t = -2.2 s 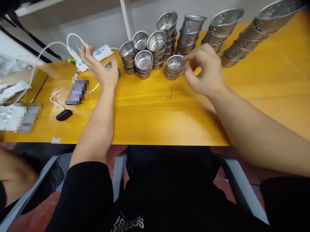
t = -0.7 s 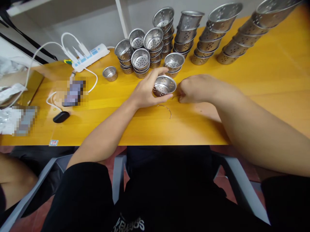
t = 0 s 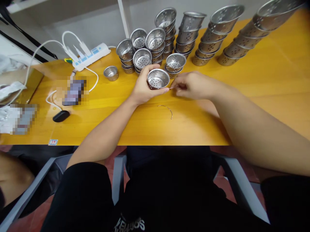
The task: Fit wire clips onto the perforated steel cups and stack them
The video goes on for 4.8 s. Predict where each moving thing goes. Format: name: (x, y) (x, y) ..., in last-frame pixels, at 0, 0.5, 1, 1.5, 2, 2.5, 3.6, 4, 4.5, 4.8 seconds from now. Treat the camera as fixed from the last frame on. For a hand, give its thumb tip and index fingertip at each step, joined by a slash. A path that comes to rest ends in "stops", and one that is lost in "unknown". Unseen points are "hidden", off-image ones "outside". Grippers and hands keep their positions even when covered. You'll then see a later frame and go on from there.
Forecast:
perforated steel cup: (158, 79) (157, 78) (157, 79) (158, 78) (158, 78) (164, 81) (161, 80) (158, 78) (163, 80) (165, 81)
curved wire clip: (173, 88) (173, 81) (173, 82) (174, 79) (175, 70) (172, 73) (173, 70) (171, 73) (174, 73) (174, 73)
left hand: (167, 89)/(158, 66) (163, 90)/(159, 69) (165, 93)/(159, 70) (166, 89)/(160, 67) (165, 90)/(158, 67) (168, 96)/(163, 72) (168, 94)/(163, 71) (169, 87)/(161, 69) (168, 92)/(164, 72) (170, 97)/(165, 73)
right hand: (177, 93)/(173, 91) (168, 87)/(167, 85) (170, 86)/(168, 86) (167, 86)/(168, 85) (166, 73)/(173, 73) (160, 76)/(171, 77) (164, 75)/(172, 75) (161, 79)/(171, 78) stops

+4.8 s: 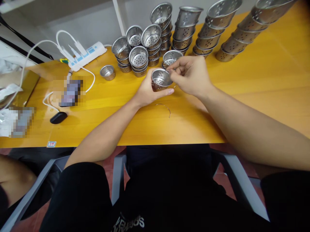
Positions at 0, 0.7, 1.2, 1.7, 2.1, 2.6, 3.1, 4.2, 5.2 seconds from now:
perforated steel cup: (162, 79) (161, 80) (156, 79) (157, 78) (157, 78) (155, 73) (155, 73) (179, 42) (174, 53)
curved wire clip: (170, 71) (167, 73) (164, 75) (160, 79) (160, 78) (162, 73) hidden hidden hidden
left hand: (167, 95)/(162, 71) (168, 93)/(163, 73) (165, 85)/(161, 75) (164, 91)/(160, 72) (164, 92)/(160, 71) (160, 85)/(155, 64) (160, 81)/(155, 62) (160, 82)/(156, 67) (160, 83)/(160, 72)
right hand: (159, 76)/(169, 76) (159, 77)/(166, 76) (159, 80)/(166, 79) (156, 87)/(164, 80) (154, 86)/(163, 81) (156, 80)/(160, 70) (156, 83)/(158, 70) (179, 56)/(178, 53) (156, 83)/(159, 73)

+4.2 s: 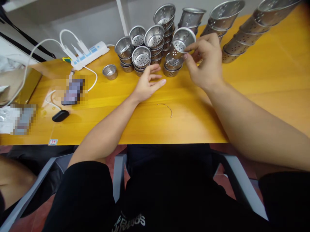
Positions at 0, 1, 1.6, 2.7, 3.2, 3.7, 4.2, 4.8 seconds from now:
perforated steel cup: (183, 42) (178, 53) stops
perforated steel cup: (110, 72) (110, 72) (110, 72) hidden (109, 65) (104, 58) (140, 62) (150, 67)
curved wire clip: (169, 106) (169, 106) (169, 106) (179, 95) (181, 97) (175, 93) (176, 82) (171, 77)
left hand: (162, 82)/(158, 66) (162, 83)/(162, 71) (114, 56)/(102, 51) unknown
right hand: (183, 56)/(181, 53) (160, 82)/(162, 72) (167, 105)/(168, 102) (184, 96)/(185, 95) (186, 98)/(187, 97) (182, 93)/(181, 91) (173, 86)/(173, 87) (167, 79)/(168, 80)

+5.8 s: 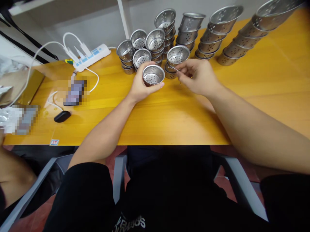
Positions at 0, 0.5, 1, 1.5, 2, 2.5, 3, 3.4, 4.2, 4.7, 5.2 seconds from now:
perforated steel cup: (153, 75) (155, 72) (156, 76) (161, 80) (161, 80) (159, 77) (159, 78) (159, 78) (160, 80) stops
left hand: (159, 87)/(153, 64) (158, 87)/(153, 63) (163, 86)/(157, 66) (165, 92)/(161, 71) (166, 92)/(162, 71) (166, 88)/(158, 66) (167, 89)/(161, 68) (165, 92)/(159, 69) (166, 95)/(162, 72) (165, 90)/(161, 69) (168, 88)/(163, 70)
right hand: (167, 76)/(173, 75) (168, 75)/(172, 74) (167, 71)/(172, 72) (160, 77)/(164, 75) (163, 75)/(167, 75) (163, 76)/(166, 75) (163, 76)/(167, 75) (162, 79)/(170, 79) (163, 77)/(168, 76) (162, 79)/(170, 77) (161, 78)/(169, 78)

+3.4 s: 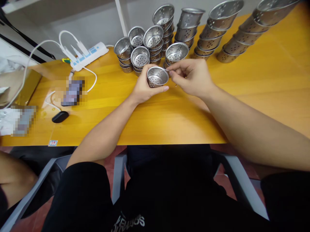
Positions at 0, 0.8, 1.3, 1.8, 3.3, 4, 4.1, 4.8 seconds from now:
perforated steel cup: (157, 77) (159, 78) (159, 77) (160, 78) (161, 83) (159, 82) (159, 82) (157, 77)
curved wire clip: (169, 70) (169, 69) (169, 70) (170, 70) (164, 80) (162, 83) (162, 83) hidden
left hand: (164, 90)/(157, 67) (165, 93)/(161, 70) (163, 89)/(160, 67) (167, 87)/(162, 69) (166, 98)/(164, 76) (167, 95)/(164, 78) (168, 95)/(163, 78) (166, 87)/(159, 70)
right hand: (160, 78)/(169, 77) (162, 75)/(166, 74) (160, 77)/(169, 75) (159, 76)/(168, 76) (160, 88)/(168, 80) (157, 90)/(167, 82) (157, 91)/(167, 82) (158, 90)/(157, 86)

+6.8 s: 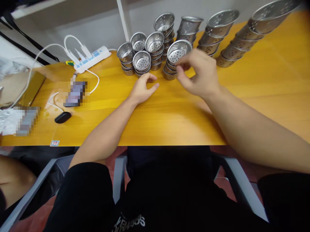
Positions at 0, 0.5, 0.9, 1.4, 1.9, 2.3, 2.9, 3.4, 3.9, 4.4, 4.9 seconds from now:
perforated steel cup: (172, 64) (175, 63) (173, 60) (170, 56) stops
perforated steel cup: (179, 52) (181, 50) (179, 46) (176, 42) stops
short stack of steel cups: (170, 72) (169, 70) (169, 67) (167, 63) stops
short stack of steel cups: (141, 64) (141, 63) (140, 61) (138, 60) (136, 59) (136, 59) (136, 59) (136, 59) (136, 59) (133, 58) (131, 59)
short stack of steel cups: (126, 59) (126, 59) (125, 58) (122, 58) (121, 58) (120, 57) (120, 57) (120, 57) (120, 57) (118, 57) (117, 57)
tall stack of steel cups: (248, 35) (248, 35) (248, 35) (248, 35) (248, 35) (248, 35) (250, 34) (251, 29) stops
left hand: (156, 86)/(156, 81) (152, 84)/(152, 78) (150, 85)/(150, 77) (148, 83)/(148, 76) (148, 84)/(148, 77) (148, 85)/(149, 78) (149, 85)/(150, 79) (149, 85)/(149, 78) (148, 85)/(147, 76) (147, 84)/(145, 75) (146, 82)/(145, 75)
right hand: (168, 75)/(169, 68) (165, 88)/(164, 80) (164, 87)/(164, 75) (161, 89)/(162, 71) (165, 80)/(167, 68) (192, 66)/(191, 66) (199, 67)/(205, 68) (203, 68)/(214, 67) (184, 72)/(185, 66) (164, 86)/(161, 70) (164, 87)/(162, 70)

